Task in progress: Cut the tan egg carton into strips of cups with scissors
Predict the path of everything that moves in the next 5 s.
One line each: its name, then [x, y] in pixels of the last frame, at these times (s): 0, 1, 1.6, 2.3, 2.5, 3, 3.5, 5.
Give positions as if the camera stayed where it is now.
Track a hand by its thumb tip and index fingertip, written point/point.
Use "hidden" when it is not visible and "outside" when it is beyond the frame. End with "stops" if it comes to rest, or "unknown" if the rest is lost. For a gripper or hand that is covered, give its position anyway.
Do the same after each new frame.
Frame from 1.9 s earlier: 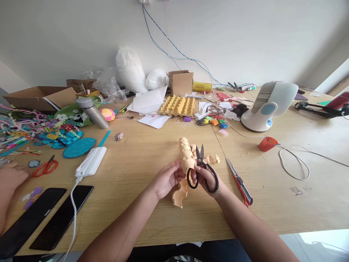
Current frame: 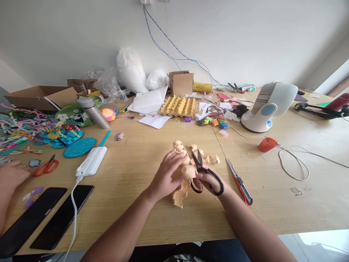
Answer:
tan egg carton strip: [184, 160] [176, 157] [184, 162] [184, 162] [184, 162] [186, 162] [182, 158] [180, 157]
black-handled scissors: [202, 172] [197, 172] [199, 174] [199, 174] [199, 174] [199, 174] [198, 173] [203, 164]
left hand: [181, 173]/[188, 158] [178, 165]/[171, 150] [184, 170]/[177, 156] [185, 170]/[177, 157] [185, 170]/[177, 157] [186, 171]/[178, 158] [180, 166]/[175, 153] [176, 165]/[174, 150]
right hand: [196, 174]/[197, 180] [188, 174]/[188, 166] [197, 173]/[189, 173] [196, 176]/[189, 173] [196, 175]/[190, 175] [197, 176]/[190, 174] [192, 175]/[189, 172] [202, 158]/[195, 162]

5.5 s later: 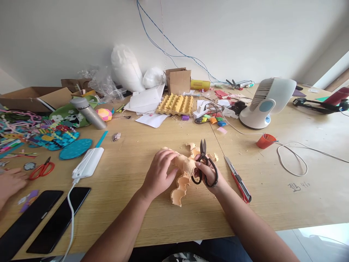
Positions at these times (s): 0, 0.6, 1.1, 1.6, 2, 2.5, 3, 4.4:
tan egg carton strip: [181, 161] [175, 146] [159, 139] [162, 141] stops
black-handled scissors: [204, 162] [195, 171] [189, 170] stops
left hand: [176, 166]/[179, 156] [181, 166]/[183, 159] [169, 157]/[167, 151] [170, 158]/[170, 153] [170, 158]/[170, 153] [171, 159]/[170, 153] [172, 159]/[168, 153] [175, 160]/[171, 155]
right hand: [195, 162]/[195, 159] [184, 174]/[187, 170] [184, 174]/[185, 165] [182, 176]/[183, 168] [182, 176]/[183, 168] [182, 176]/[184, 168] [182, 175]/[183, 170] [184, 173]/[188, 174]

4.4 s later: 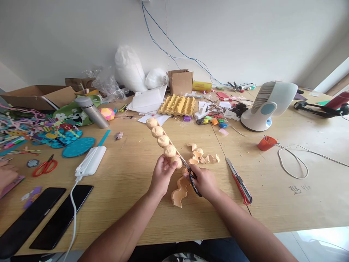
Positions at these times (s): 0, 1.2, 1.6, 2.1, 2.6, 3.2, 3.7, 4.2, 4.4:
tan egg carton strip: [164, 143] [173, 143] [185, 145] [193, 147] [188, 152] [186, 152] [180, 155] stops
black-handled scissors: [190, 172] [199, 164] [200, 162] [200, 162] [199, 164] [199, 165] [194, 168] stops
left hand: [177, 160]/[173, 155] [180, 163]/[177, 154] [189, 174]/[185, 160] [188, 174]/[185, 158] [181, 167]/[182, 164] [183, 171]/[183, 167] [176, 163]/[182, 161] [179, 164]/[181, 160] [179, 164]/[181, 160]
right hand: [186, 174]/[190, 175] [189, 164]/[192, 165] [191, 167]/[195, 160] [190, 168]/[191, 159] [190, 171]/[191, 163] [189, 172]/[192, 164] [185, 178]/[187, 168] stops

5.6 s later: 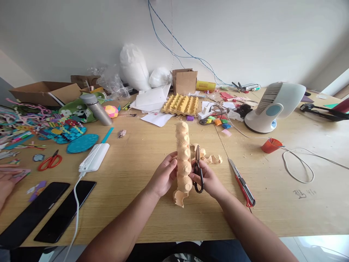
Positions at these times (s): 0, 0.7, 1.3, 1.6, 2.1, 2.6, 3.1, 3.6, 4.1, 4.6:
tan egg carton strip: [184, 155] [167, 143] [163, 140] [164, 140] [164, 139] [165, 140] [165, 141] [165, 140] [165, 142] [163, 144]
black-handled scissors: [198, 169] [194, 174] stops
left hand: [177, 159]/[181, 153] [169, 154]/[168, 146] [170, 156]/[165, 145] [173, 158]/[168, 146] [173, 159]/[167, 146] [173, 159]/[167, 146] [173, 160]/[168, 148] [174, 160]/[168, 148] [169, 154]/[167, 146] [162, 150]/[165, 148]
right hand: [187, 176]/[191, 168] [189, 177]/[188, 173] [187, 179]/[186, 175] [186, 178]/[189, 178] [185, 178]/[188, 177] [185, 178]/[188, 176] [185, 177]/[188, 174] [187, 177]/[189, 175] [186, 177]/[191, 176] [184, 179]/[188, 178]

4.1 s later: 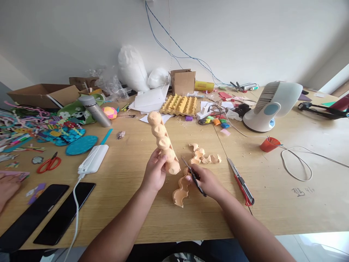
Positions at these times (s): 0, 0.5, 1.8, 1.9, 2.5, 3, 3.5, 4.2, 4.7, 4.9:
tan egg carton strip: [164, 143] [161, 144] [162, 143] [163, 143] [163, 143] [163, 143] [163, 147] [165, 151] stops
left hand: [167, 154]/[166, 146] [160, 150]/[164, 148] [168, 155]/[167, 147] [168, 155]/[167, 147] [167, 155]/[166, 147] [167, 155]/[166, 147] [161, 150]/[163, 147] [163, 151]/[165, 150] stops
right hand: [185, 177]/[190, 176] [184, 179]/[187, 177] [185, 177]/[189, 176] [185, 176]/[189, 176] [186, 176]/[190, 175] [185, 176]/[191, 177] [185, 178]/[188, 175] [187, 174]/[190, 168] stops

